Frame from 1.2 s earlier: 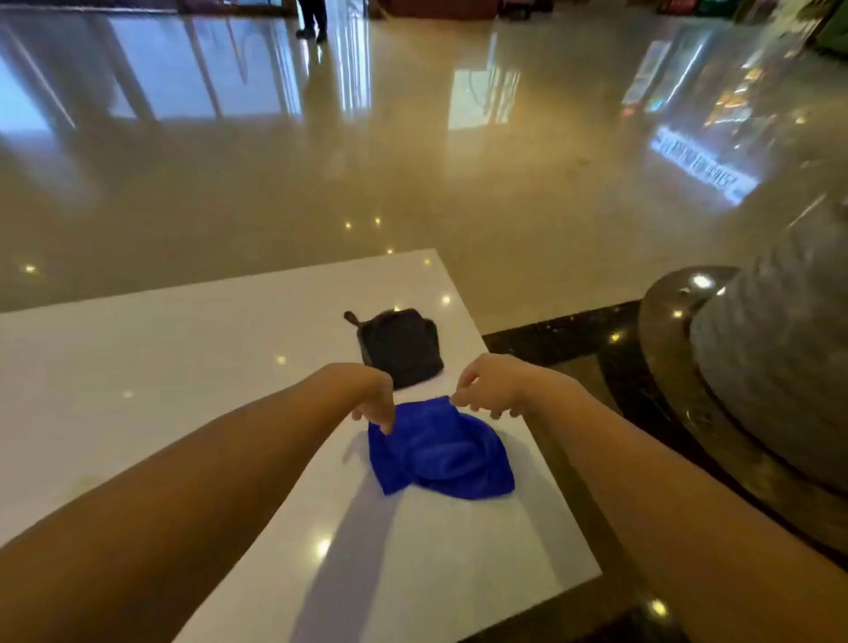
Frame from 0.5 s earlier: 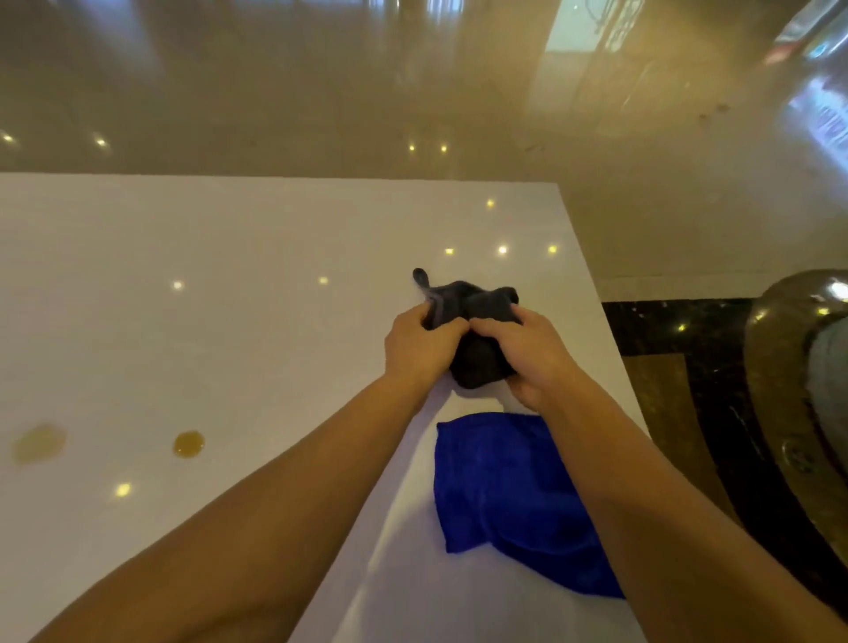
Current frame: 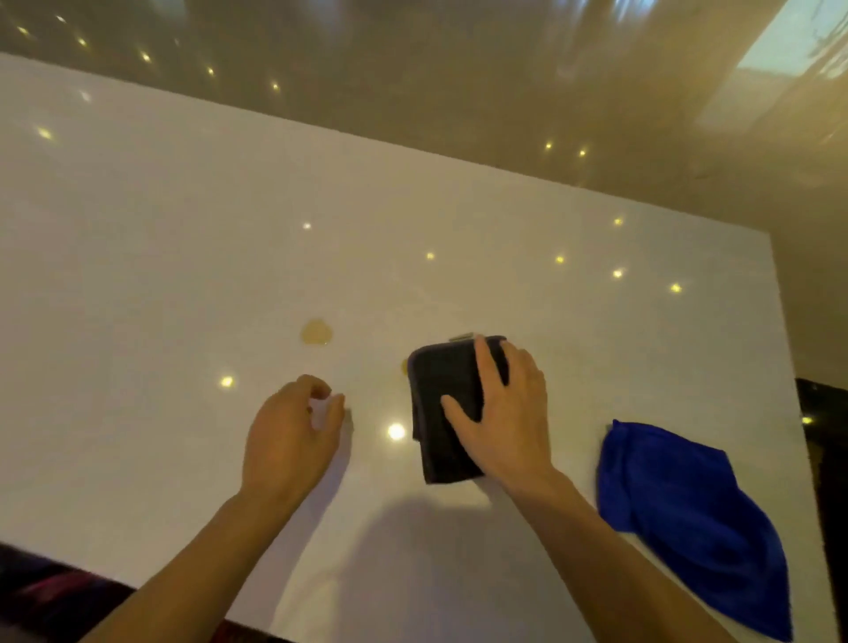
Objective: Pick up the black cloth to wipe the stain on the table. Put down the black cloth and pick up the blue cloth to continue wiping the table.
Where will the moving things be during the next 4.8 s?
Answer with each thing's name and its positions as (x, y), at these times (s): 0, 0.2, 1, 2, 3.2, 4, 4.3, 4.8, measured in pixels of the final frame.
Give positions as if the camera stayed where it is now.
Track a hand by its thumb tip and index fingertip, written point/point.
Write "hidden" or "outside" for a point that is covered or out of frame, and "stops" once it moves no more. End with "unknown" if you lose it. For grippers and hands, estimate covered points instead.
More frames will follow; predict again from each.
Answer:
black cloth: (458, 407) (458, 363) (376, 460) (326, 312) (401, 467) (466, 341) (610, 282) (635, 313)
blue cloth: (692, 517) (692, 517) (692, 517) (692, 517) (692, 517) (692, 517) (692, 517) (676, 523)
left hand: (339, 397)/(330, 394) (255, 417)/(203, 391) (251, 416)/(207, 390) (253, 416)/(206, 387) (257, 419)/(206, 390) (466, 345)/(441, 339) (603, 265)/(592, 252) (457, 369)/(435, 334)
right hand: (448, 394)/(482, 339) (407, 362)/(437, 316) (334, 484)/(354, 411) (284, 315)/(306, 274) (354, 482)/(362, 424) (488, 336)/(491, 331) (645, 288)/(653, 267) (590, 503)/(615, 456)

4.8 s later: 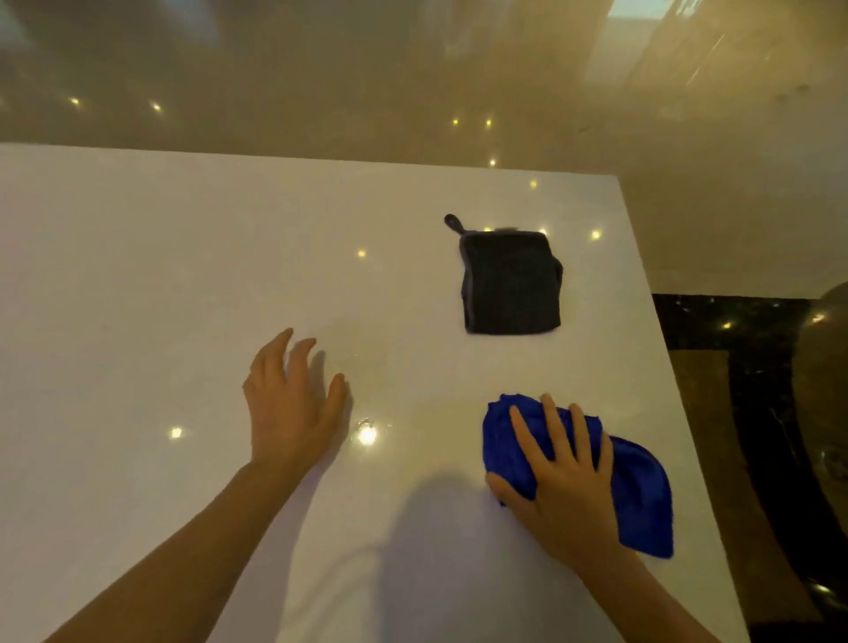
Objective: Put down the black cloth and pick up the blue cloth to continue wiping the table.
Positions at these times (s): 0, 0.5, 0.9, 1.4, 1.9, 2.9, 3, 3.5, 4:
blue cloth: (575, 472) (366, 333) (271, 616) (294, 235) (276, 538) (300, 461) (301, 347) (251, 629) outside
left hand: (335, 379)/(308, 347) (166, 447)/(115, 418) (159, 443)/(108, 415) (158, 441)/(116, 419) (153, 443)/(117, 419) (156, 446)/(115, 421) (155, 447)/(116, 419) (122, 482)/(99, 455) outside/(261, 596)
right hand: (492, 477)/(515, 422) (310, 344)/(305, 304) outside/(185, 586) (242, 239)/(247, 210) (236, 598)/(187, 587) (236, 500)/(218, 462) (243, 361)/(239, 327) outside/(150, 642) (310, 620)/(295, 621)

